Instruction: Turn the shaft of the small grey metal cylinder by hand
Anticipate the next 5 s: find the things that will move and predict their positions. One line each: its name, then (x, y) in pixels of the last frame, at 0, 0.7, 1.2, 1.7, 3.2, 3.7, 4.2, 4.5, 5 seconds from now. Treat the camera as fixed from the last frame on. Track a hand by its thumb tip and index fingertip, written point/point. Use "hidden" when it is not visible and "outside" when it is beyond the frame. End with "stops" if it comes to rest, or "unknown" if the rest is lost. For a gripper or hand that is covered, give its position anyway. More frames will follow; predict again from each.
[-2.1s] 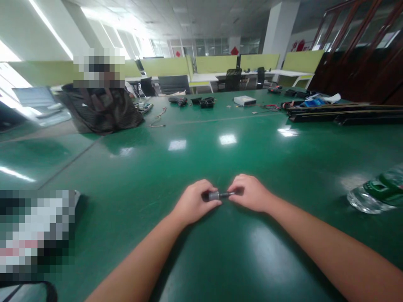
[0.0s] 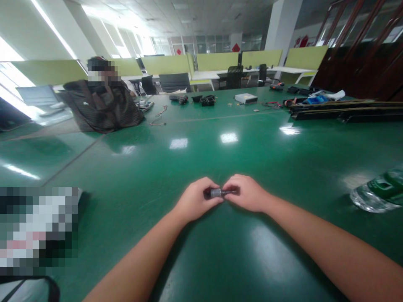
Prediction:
right hand: (227, 197)/(224, 194) (229, 196)/(228, 194) (232, 195)/(230, 193) (239, 193)/(237, 192) (226, 198)/(225, 196) (229, 198)/(228, 196) (233, 197)/(231, 196) (235, 197)/(234, 195) (239, 196)/(237, 194)

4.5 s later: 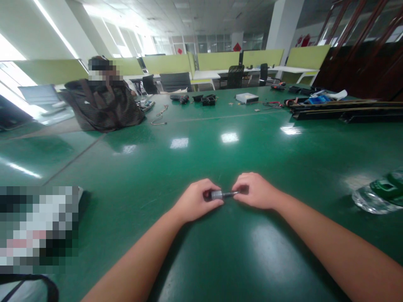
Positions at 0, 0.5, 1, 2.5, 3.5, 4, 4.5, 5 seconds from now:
right hand: (236, 197)/(234, 195) (239, 196)/(237, 194) (226, 200)/(225, 196) (233, 199)/(230, 197) (225, 201)/(224, 197) (228, 200)/(224, 197) stops

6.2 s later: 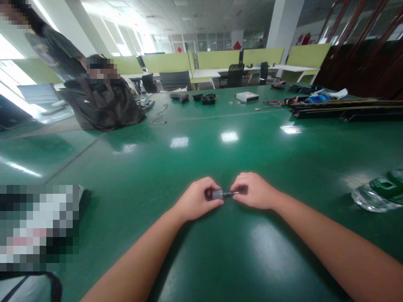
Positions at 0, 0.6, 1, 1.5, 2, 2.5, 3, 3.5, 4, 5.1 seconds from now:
right hand: (235, 197)/(233, 195) (243, 194)/(240, 193) (231, 197)/(228, 194) (228, 198)/(225, 196) (228, 198)/(225, 196) (231, 198)/(227, 197) (232, 199)/(229, 197) (234, 198)/(232, 196) (239, 197)/(236, 196) (228, 199)/(225, 196)

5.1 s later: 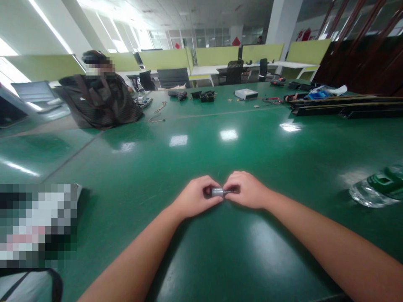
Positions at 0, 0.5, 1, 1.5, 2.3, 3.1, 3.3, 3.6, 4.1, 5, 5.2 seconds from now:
right hand: (226, 196)/(224, 194) (227, 197)/(224, 195) (228, 197)/(225, 194) (230, 197)/(228, 194) (235, 195)/(233, 193) (229, 196)/(227, 194) (224, 195)/(222, 192) (224, 195)/(223, 193) (227, 197)/(223, 195) (231, 196)/(227, 194) (232, 196)/(228, 194)

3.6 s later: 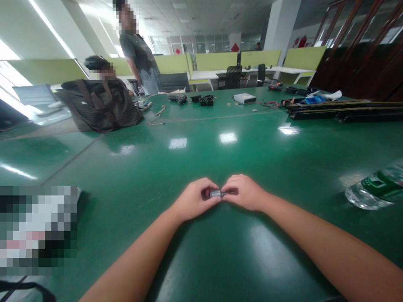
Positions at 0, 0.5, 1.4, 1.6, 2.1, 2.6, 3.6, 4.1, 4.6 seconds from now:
right hand: (223, 198)/(222, 196) (225, 200)/(222, 197) (229, 199)/(225, 197) (230, 198)/(226, 197) (233, 197)/(230, 196) (239, 196)/(236, 195) (223, 198)/(222, 196) stops

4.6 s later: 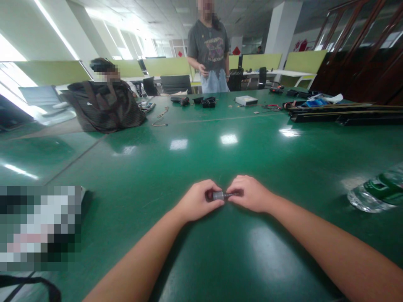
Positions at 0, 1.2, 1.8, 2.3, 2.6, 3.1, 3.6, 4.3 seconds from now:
right hand: (229, 199)/(227, 197) (236, 198)/(235, 197) (226, 199)/(224, 197) (228, 200)/(225, 198) (229, 201)/(225, 199) (232, 200)/(228, 199) (234, 200)/(231, 198) (240, 199)/(237, 198)

